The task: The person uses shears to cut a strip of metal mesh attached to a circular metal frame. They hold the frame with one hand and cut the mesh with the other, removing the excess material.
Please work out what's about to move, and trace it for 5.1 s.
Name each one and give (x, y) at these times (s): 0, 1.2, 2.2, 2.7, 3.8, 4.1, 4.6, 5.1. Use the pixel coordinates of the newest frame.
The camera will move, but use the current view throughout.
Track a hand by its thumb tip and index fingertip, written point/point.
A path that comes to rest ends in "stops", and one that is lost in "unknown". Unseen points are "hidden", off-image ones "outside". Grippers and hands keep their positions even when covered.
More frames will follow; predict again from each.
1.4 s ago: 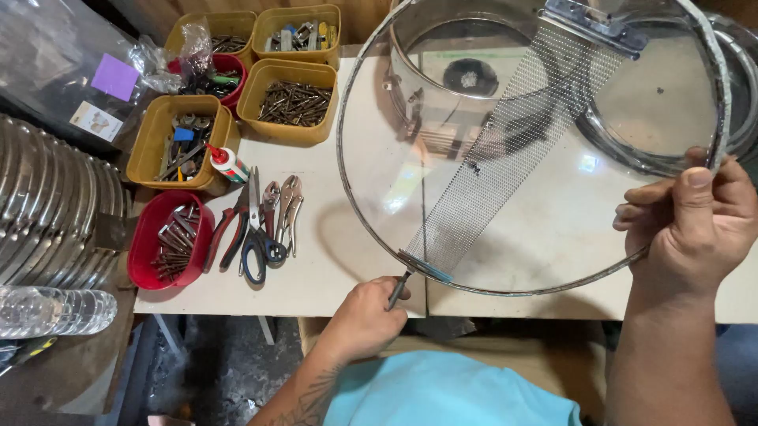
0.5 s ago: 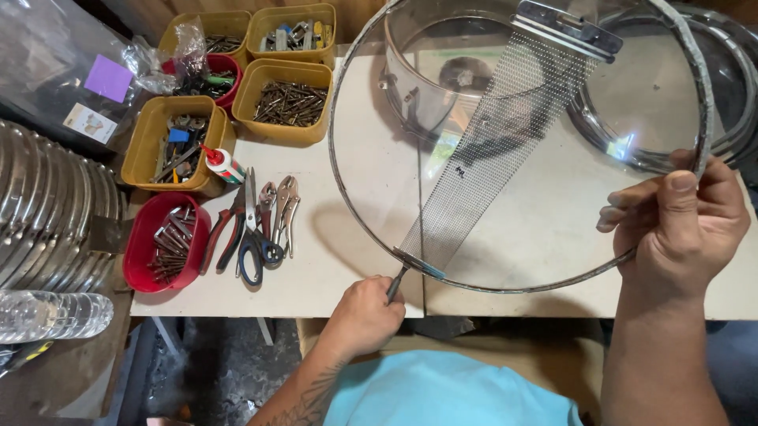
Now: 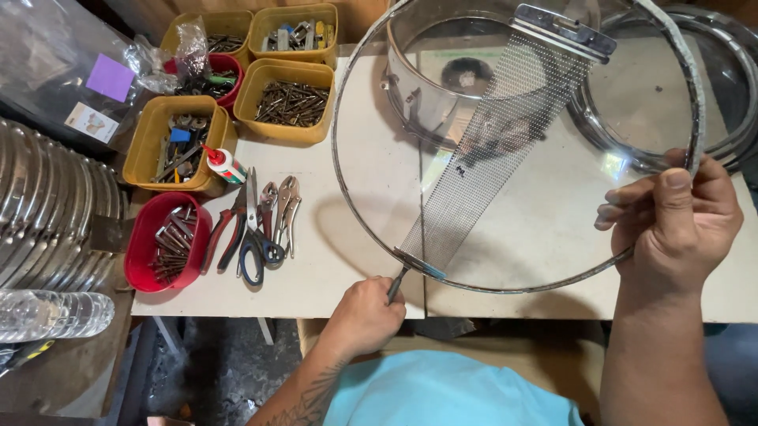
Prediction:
clear drumhead with round metal rim: (516, 121) (514, 121) (512, 125) (500, 150) (505, 145) stops
metal snare wire mesh strip: (488, 150) (485, 151) (485, 153) (482, 164) stops
right hand: (674, 167)/(668, 157) (670, 165)/(661, 156) (664, 167)/(657, 162) (639, 176)/(633, 171) (648, 171)/(643, 166) stops

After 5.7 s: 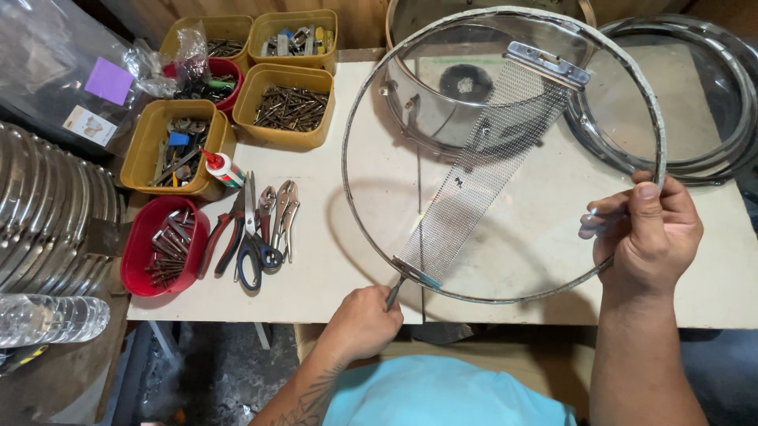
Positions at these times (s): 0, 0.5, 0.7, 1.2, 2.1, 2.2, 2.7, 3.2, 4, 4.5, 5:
clear drumhead with round metal rim: (503, 154) (504, 155) (504, 154) (504, 154) (507, 150) (506, 151) (507, 152) (515, 152) (487, 213) (473, 222) (461, 238)
metal snare wire mesh strip: (484, 169) (485, 169) (484, 169) (484, 168) (486, 164) (486, 165) (486, 166) (493, 165) (481, 219) (468, 229) (460, 244)
small black end nippers: (394, 293) (395, 293) (395, 293) (395, 293) (395, 290) (395, 290) (395, 291) (389, 290) (354, 251) stops
left hand: (389, 310)/(388, 320) (389, 310)/(385, 320) (390, 309)/(386, 320) (390, 312)/(386, 320) (391, 308)/(385, 318) (392, 308)/(384, 319) (393, 308)/(387, 319) (384, 309)/(387, 308) (359, 260)/(348, 253) (359, 262)/(350, 254) (364, 259)/(349, 242)
right hand: (644, 182)/(637, 176) (645, 180)/(636, 177) (644, 181)/(636, 179) (645, 180)/(635, 177) (650, 178)/(641, 174) (649, 177)/(639, 176) (648, 178)/(640, 176) (659, 174)/(645, 178) (605, 223)/(598, 225) (592, 232)/(584, 228) (569, 231)/(563, 231)

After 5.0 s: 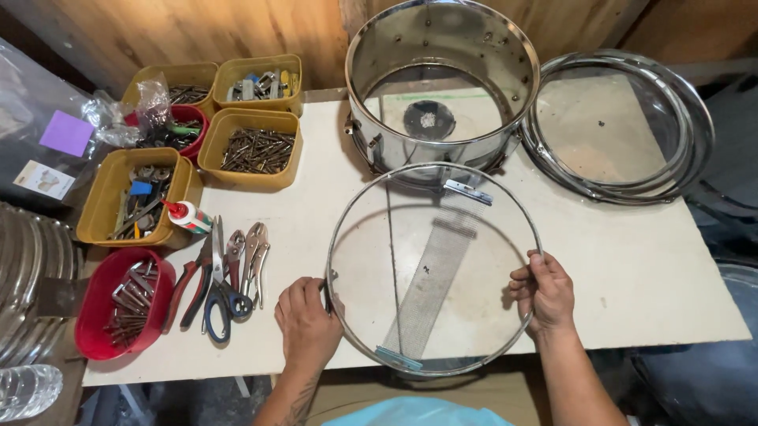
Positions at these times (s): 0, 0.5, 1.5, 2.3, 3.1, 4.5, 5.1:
clear drumhead with round metal rim: (434, 269) (433, 269) (432, 270) (434, 269) (471, 287) (432, 294) (424, 293)
metal snare wire mesh strip: (434, 275) (433, 275) (432, 275) (434, 275) (461, 286) (421, 292) (415, 290)
small black end nippers: (327, 293) (326, 293) (326, 293) (328, 294) (318, 289) (299, 281) (299, 284)
left hand: (336, 299)/(321, 282) (335, 299)/(321, 283) (334, 300)/(322, 282) (335, 299)/(322, 283) (329, 297)/(320, 283) (323, 298)/(322, 281) (249, 299)/(234, 290)
right hand: (535, 255)/(530, 255) (531, 256)/(528, 257) (530, 256)/(528, 257) (531, 255)/(528, 257) (575, 292)/(566, 295) (508, 327)/(524, 356) (499, 327)/(524, 361)

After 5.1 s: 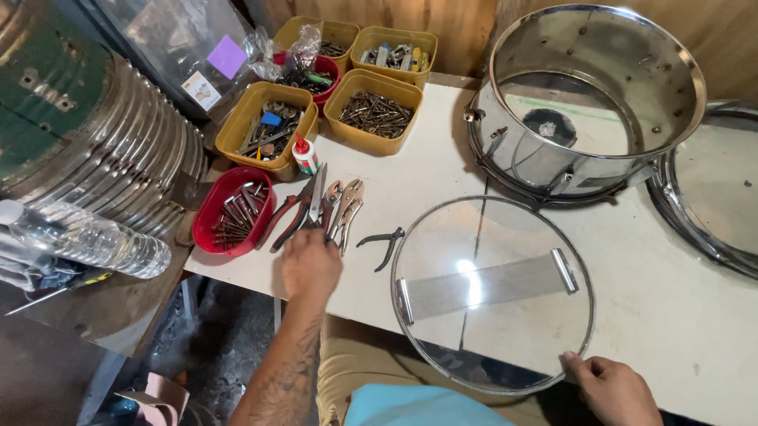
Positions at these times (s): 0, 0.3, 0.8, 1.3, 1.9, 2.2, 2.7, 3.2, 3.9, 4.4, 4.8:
clear drumhead with round metal rim: (493, 293) (491, 293) (490, 289) (490, 289) (490, 289) (490, 289) (488, 293) (516, 269) (520, 237) (515, 239) (514, 242)
metal snare wire mesh strip: (486, 288) (484, 286) (486, 286) (486, 286) (486, 286) (486, 286) (482, 287) (490, 261) (508, 244) (512, 249) (518, 253)
large black-handled scissors: (313, 217) (314, 215) (325, 224) (343, 268) (339, 265) (338, 261) (400, 259) (403, 281) (402, 276) (389, 236) (396, 240)
left hand: (333, 244)/(321, 232) (322, 247)/(306, 245) (309, 264)/(301, 247) (349, 319)/(318, 293) (347, 309)/(319, 287) (348, 305)/(326, 292) (404, 301)/(385, 283) (410, 324)/(390, 302) (410, 323)/(395, 300) (410, 273)/(384, 255) (417, 278)/(394, 265)
right hand: (566, 351)/(581, 394) (566, 344)/(590, 385) (454, 341)/(457, 322) (409, 333)/(400, 282) (413, 331)/(407, 278) (505, 329)/(521, 302) (534, 383)/(554, 412) (566, 377)/(575, 381) (628, 244)/(635, 223) (628, 243)/(638, 232) (572, 240)/(610, 219)

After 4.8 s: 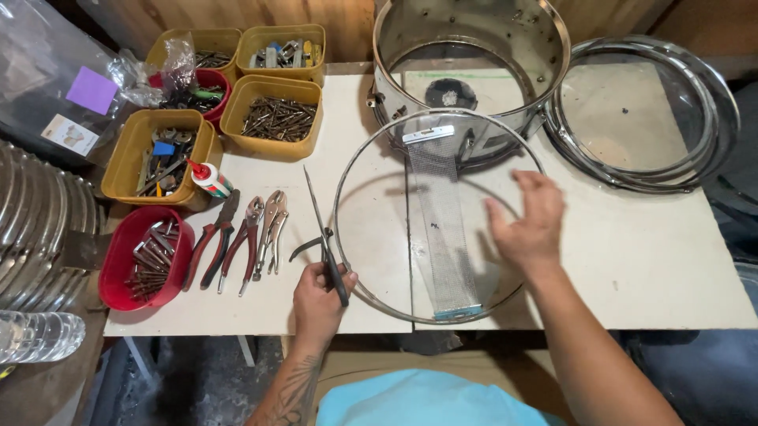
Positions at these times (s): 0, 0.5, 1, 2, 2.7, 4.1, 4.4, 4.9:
clear drumhead with round metal rim: (438, 215) (441, 236) (448, 238) (438, 247) (449, 242) (446, 246) (444, 247) (439, 249)
metal snare wire mesh strip: (444, 225) (443, 242) (451, 245) (447, 256) (452, 261) (448, 264) (447, 264) (442, 267)
large black-handled scissors: (324, 243) (341, 262) (358, 271) (337, 256) (327, 252) (320, 240) stops
left hand: (356, 274)/(333, 267) (368, 293)/(349, 289) (383, 306)/(363, 300) (324, 315)/(320, 292) (301, 314)/(303, 305) (295, 305)/(285, 285) (300, 305)/(284, 287) (290, 312)/(273, 292)
right hand: (488, 200)/(514, 173) (397, 183)/(445, 137) (412, 171)/(449, 135) (426, 178)/(438, 144) (424, 189)/(435, 146) (415, 194)/(427, 155) (410, 193)/(420, 159) (403, 198)/(411, 167)

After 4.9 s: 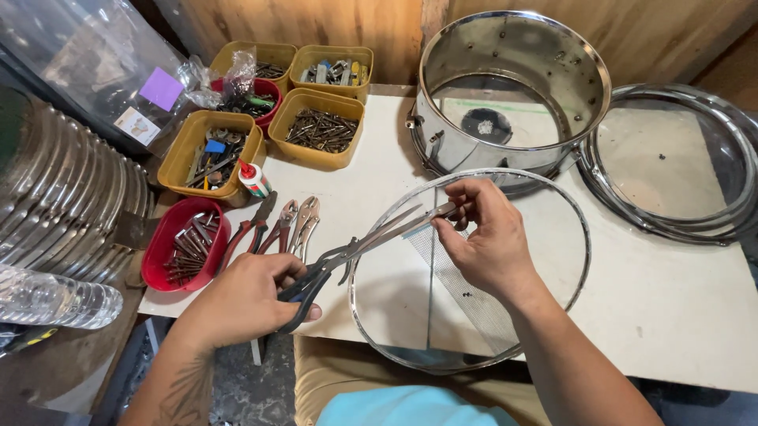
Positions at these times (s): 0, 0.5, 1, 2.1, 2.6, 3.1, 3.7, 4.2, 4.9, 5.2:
clear drumhead with round metal rim: (469, 270) (468, 270) (471, 274) (473, 272) (472, 273) (473, 273) (473, 272) (471, 272) (439, 287) (439, 286)
large black-handled scissors: (353, 251) (350, 253) (354, 254) (355, 255) (359, 254) (360, 251) (361, 251) (359, 249) (360, 241) (349, 233)
left hand: (321, 312)/(306, 291) (312, 318)/(301, 289) (321, 313)/(308, 292) (321, 320)/(305, 292) (332, 317)/(319, 293) (340, 308)/(326, 289) (341, 302)/(328, 291) (339, 298)/(327, 285) (339, 287)/(332, 274) (350, 281)/(333, 268)
right hand: (438, 218)/(449, 190) (437, 222)/(446, 196) (435, 225)/(446, 197) (444, 219)/(466, 188) (442, 222)/(462, 189) (445, 220)/(467, 187) (444, 219)/(467, 187) (441, 219)/(465, 184) (446, 214)/(471, 185) (466, 196)/(488, 172)

